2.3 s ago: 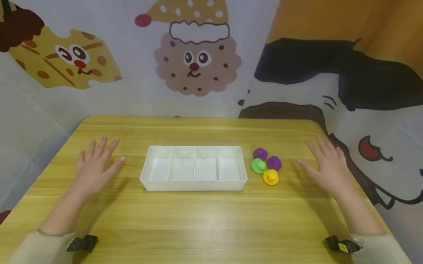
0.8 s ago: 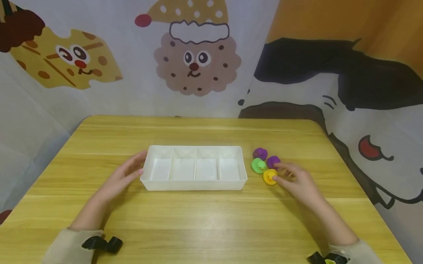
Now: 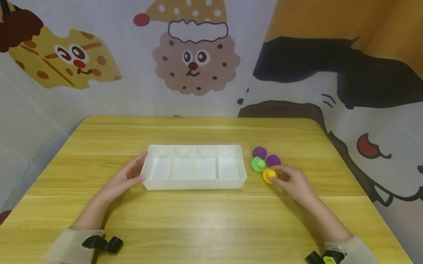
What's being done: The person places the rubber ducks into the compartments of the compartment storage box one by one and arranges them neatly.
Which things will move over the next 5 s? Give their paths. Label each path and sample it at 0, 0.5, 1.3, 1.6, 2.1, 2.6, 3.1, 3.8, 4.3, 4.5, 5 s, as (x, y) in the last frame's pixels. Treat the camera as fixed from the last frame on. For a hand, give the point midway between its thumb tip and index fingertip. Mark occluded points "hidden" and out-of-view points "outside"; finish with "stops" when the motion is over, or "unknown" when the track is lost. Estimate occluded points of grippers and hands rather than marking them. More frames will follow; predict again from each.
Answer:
yellow rubber duck: (269, 175) (269, 175) (262, 168) (251, 165) (228, 164) (206, 162) (182, 162) (163, 158) (160, 159) (160, 160) (160, 163)
right hand: (272, 175) (273, 175) (266, 169) (253, 167) (229, 166) (205, 165) (180, 164) (160, 158) (157, 159) stops

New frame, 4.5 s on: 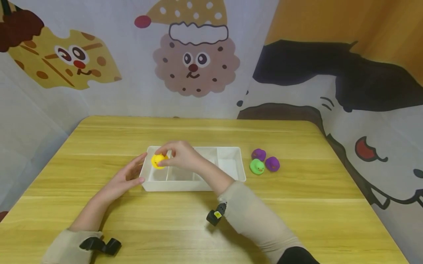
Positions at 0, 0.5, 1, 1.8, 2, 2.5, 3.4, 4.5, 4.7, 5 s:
yellow rubber duck: (159, 161) (159, 164) (159, 167) stops
right hand: (156, 160) (157, 163) (156, 166) (155, 169) (155, 168) (157, 163) (176, 160) (233, 160) (244, 160) (258, 161)

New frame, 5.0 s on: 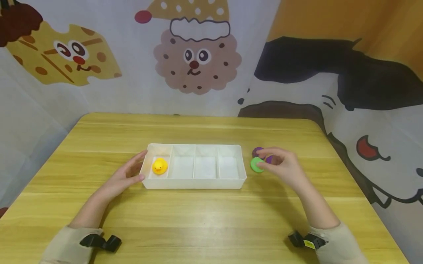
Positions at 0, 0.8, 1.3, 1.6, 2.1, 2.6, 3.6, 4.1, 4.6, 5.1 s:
purple rubber duck: (270, 160) (270, 160) (270, 160) (273, 163) (273, 162) (276, 161) (273, 156) (262, 155) (242, 154) (221, 155)
right hand: (259, 159) (279, 161) (280, 161) (278, 161) (278, 161) (279, 159) (278, 156) (268, 155) (246, 155) (223, 156)

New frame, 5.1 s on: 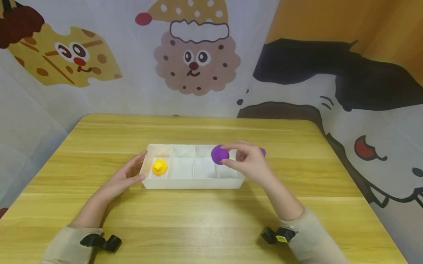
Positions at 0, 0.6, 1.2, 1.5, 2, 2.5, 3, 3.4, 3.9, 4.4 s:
purple rubber duck: (220, 155) (195, 155) (184, 157) (183, 158) (182, 164) stops
right hand: (223, 156) (197, 155) (185, 157) (183, 158) (180, 164) (180, 165) (180, 167) (181, 162) (189, 159) (203, 159)

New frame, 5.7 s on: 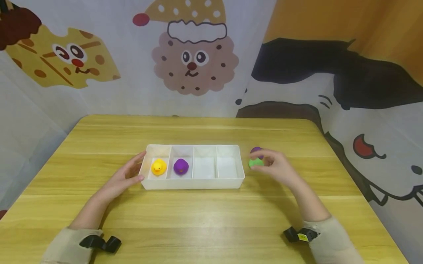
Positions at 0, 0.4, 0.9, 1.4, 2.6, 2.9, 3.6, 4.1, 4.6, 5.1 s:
green rubber duck: (256, 164) (256, 164) (256, 164) (256, 164) (257, 161) (255, 158) (237, 153) (223, 154) (211, 155) (207, 159)
right hand: (252, 163) (258, 163) (260, 163) (260, 164) (262, 161) (260, 158) (241, 154) (225, 154) (212, 156) (207, 159)

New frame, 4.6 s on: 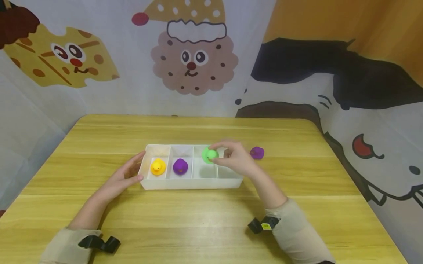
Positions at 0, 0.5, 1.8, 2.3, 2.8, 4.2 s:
green rubber duck: (210, 155) (206, 159) (204, 167) stops
right hand: (211, 156) (207, 159) (204, 165) (205, 164) (215, 158) (257, 145)

